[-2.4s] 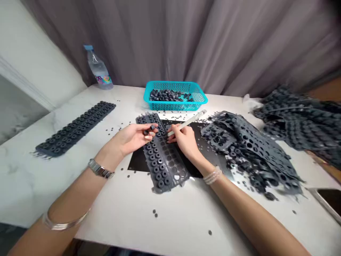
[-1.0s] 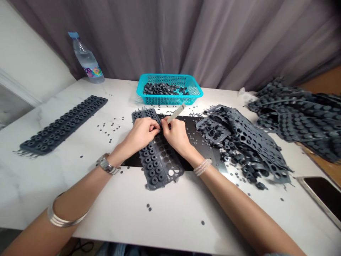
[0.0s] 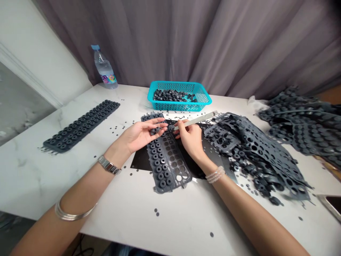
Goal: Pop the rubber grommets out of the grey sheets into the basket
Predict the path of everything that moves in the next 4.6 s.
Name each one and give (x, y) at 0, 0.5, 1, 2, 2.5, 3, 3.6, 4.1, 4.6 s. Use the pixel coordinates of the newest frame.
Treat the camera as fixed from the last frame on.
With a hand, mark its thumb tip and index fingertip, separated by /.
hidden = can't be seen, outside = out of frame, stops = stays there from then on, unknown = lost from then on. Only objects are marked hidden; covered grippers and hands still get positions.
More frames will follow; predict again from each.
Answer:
grey rubber grommet sheet: (166, 154) (165, 154) (165, 154) (164, 154) (166, 152) (163, 164) (161, 175) stops
white pen-shaped knife: (194, 121) (187, 122) (183, 123) (190, 123) (193, 122) (193, 128) (191, 134) (188, 135) (196, 134)
handful of black rubber grommets: (155, 131) hidden hidden (154, 106) hidden hidden hidden hidden hidden
left hand: (157, 128)/(163, 119) (162, 131)/(166, 128) (162, 134)/(165, 137) (154, 93)/(160, 94) (167, 161)/(165, 156) (163, 204)/(171, 191) (165, 145)/(167, 145) (164, 145)/(167, 147) (157, 131)/(159, 129)
right hand: (179, 121)/(174, 127) (170, 126)/(168, 133) (169, 127)/(167, 134) (176, 123)/(173, 130) (179, 121)/(175, 128) (180, 128)/(177, 134) (174, 135)/(172, 143) (171, 137)/(169, 145) (177, 134)/(173, 140)

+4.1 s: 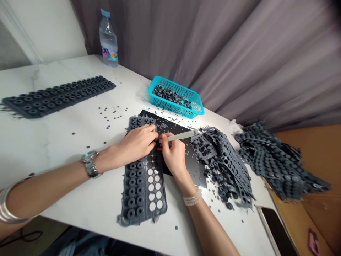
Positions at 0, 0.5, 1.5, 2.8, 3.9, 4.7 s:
white pen-shaped knife: (178, 137) (185, 138) (182, 138) (175, 138) (187, 138) (187, 138)
handful of black rubber grommets: hidden (151, 125) (139, 127) hidden (144, 124) hidden
left hand: (154, 140)/(155, 142) (151, 125)/(154, 124) (144, 124)/(149, 123) (149, 138)/(152, 143) (146, 123)/(148, 122) (148, 128)/(155, 121)
right hand: (163, 134)/(158, 141) (169, 132)/(163, 137) (165, 133)/(159, 139) (158, 135)/(154, 142) (171, 132)/(163, 136) (171, 130)/(165, 135)

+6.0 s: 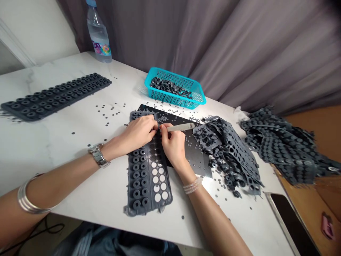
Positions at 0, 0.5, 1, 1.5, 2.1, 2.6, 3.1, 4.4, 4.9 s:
white pen-shaped knife: (178, 127) (186, 127) (192, 120) (185, 124) (178, 126) (177, 127) (175, 128) (188, 126) (182, 122)
handful of black rubber grommets: hidden (150, 122) (145, 121) (149, 123) (149, 128) (150, 129) hidden (137, 119) (155, 121)
left hand: (155, 129)/(156, 132) (151, 120)/(153, 119) (149, 117)/(155, 116) (147, 130)/(160, 117) (152, 130)/(157, 127) (151, 130)/(155, 129) (151, 130)/(151, 135) (143, 112)/(151, 106) (156, 125)/(161, 121)
right hand: (162, 125)/(158, 131) (170, 121)/(163, 127) (177, 112)/(170, 116) (168, 119)/(162, 124) (162, 123)/(157, 129) (160, 124)/(154, 128) (158, 125)/(154, 130) (172, 119)/(166, 124) (166, 119)/(161, 125)

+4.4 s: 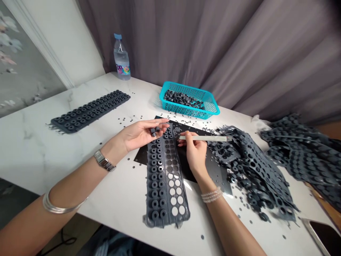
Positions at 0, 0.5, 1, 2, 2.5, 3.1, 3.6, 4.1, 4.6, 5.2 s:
white pen-shaped knife: (204, 138) (197, 134) (197, 135) (202, 136) (200, 137) (193, 133) (187, 134) (192, 134) (187, 134) (189, 135)
handful of black rubber grommets: (155, 131) (170, 133) (166, 131) (158, 127) (161, 129) hidden hidden hidden hidden hidden
left hand: (160, 125)/(168, 119) (172, 136)/(175, 132) (172, 137)/(175, 135) (165, 123)/(169, 119) (166, 131)/(172, 122) (168, 137)/(171, 135) (168, 135)/(168, 140) (166, 136)/(168, 137) (165, 136)/(167, 138) (163, 136)/(166, 138)
right hand: (187, 131)/(181, 135) (181, 131)/(176, 137) (180, 131)/(176, 138) (188, 129)/(180, 134) (185, 130)/(178, 134) (177, 131)/(172, 136) (174, 133)/(169, 137) (176, 132)/(171, 137) (172, 133)/(167, 137) (172, 132)/(168, 139)

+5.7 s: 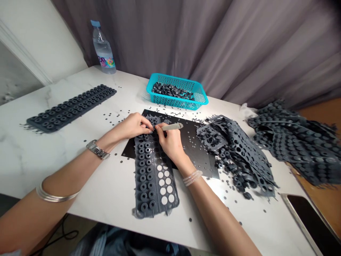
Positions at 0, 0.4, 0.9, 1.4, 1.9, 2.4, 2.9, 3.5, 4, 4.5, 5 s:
white pen-shaped knife: (170, 127) (176, 125) (172, 126) (179, 126) (176, 126) (176, 125) (195, 128) (194, 127) stops
handful of black rubber grommets: hidden hidden hidden hidden hidden (133, 116) (140, 120) (140, 119) (134, 119) (128, 112) (122, 104)
left hand: (152, 131)/(154, 131) (151, 130)/(155, 131) (151, 130)/(153, 130) (152, 130)/(157, 127) (154, 130)/(157, 128) (148, 113)/(145, 112) (149, 113)/(150, 112) (149, 109)/(149, 110) (140, 112)/(148, 104) (132, 114)/(135, 109) (125, 98)/(131, 92)
right hand: (157, 126)/(154, 130) (159, 125)/(156, 132) (158, 126)/(155, 132) (162, 124)/(159, 132) (160, 125)/(158, 133) (161, 124)/(157, 130) (180, 119)/(174, 123) (179, 119)/(173, 124) stops

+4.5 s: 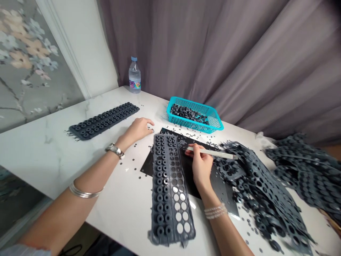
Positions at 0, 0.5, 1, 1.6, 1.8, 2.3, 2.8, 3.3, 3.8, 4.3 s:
white pen-shaped knife: (212, 152) (210, 152) (208, 151) (207, 151) (202, 145) (199, 142) (191, 142) (205, 144) (204, 144) (195, 141)
handful of black rubber grommets: (152, 130) (148, 123) (178, 95) hidden hidden hidden hidden hidden hidden hidden
black rubber grommet: hidden hidden hidden hidden hidden hidden hidden (172, 132) (171, 136) (171, 144)
left hand: (152, 131)/(155, 127) (151, 118)/(156, 114) (176, 83)/(175, 89) (176, 142)/(179, 142) (175, 147)/(179, 143) (175, 144)/(178, 144) (176, 144)/(176, 148) (171, 133)/(174, 132) (170, 131)/(176, 131) (172, 145)/(176, 145)
right hand: (196, 143)/(189, 146) (196, 143)/(189, 146) (196, 143)/(187, 147) (195, 142)/(188, 145) (188, 140)/(183, 144) (185, 140)/(180, 144) (183, 141)/(177, 145) (192, 138)/(185, 141) (191, 137)/(184, 141) (181, 139)/(176, 145)

